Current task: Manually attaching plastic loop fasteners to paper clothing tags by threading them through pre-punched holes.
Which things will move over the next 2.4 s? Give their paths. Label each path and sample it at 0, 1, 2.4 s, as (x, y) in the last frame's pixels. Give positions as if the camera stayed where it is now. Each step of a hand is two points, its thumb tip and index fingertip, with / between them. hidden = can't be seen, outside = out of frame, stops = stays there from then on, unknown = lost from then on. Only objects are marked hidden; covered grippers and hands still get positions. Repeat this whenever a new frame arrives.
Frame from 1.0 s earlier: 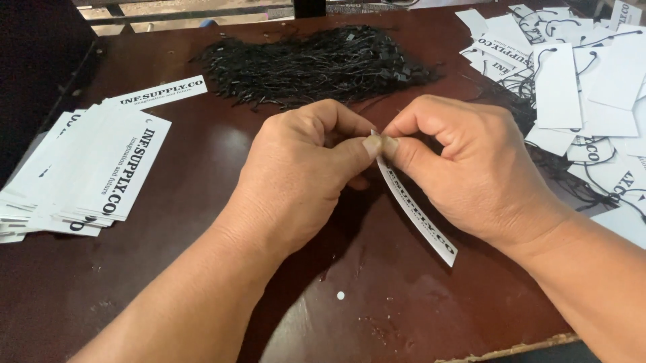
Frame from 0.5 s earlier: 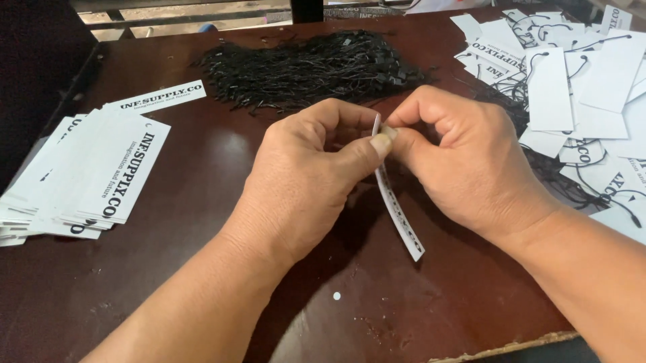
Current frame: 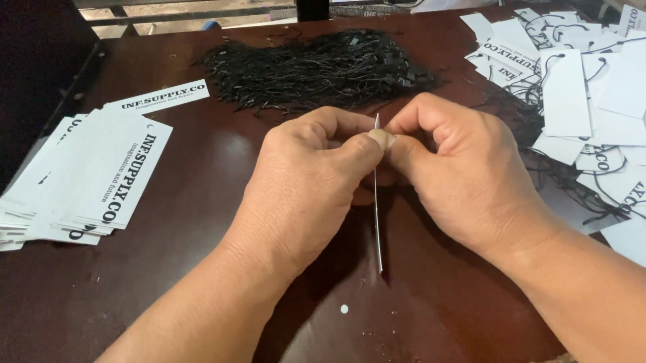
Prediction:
white printed paper clothing tag: (378, 197) (365, 205) (353, 194)
left hand: (380, 135)/(391, 145) (378, 141)/(398, 154) (367, 127)/(389, 145)
right hand: (387, 140)/(388, 152) (386, 138)/(397, 148) (400, 142)/(405, 145)

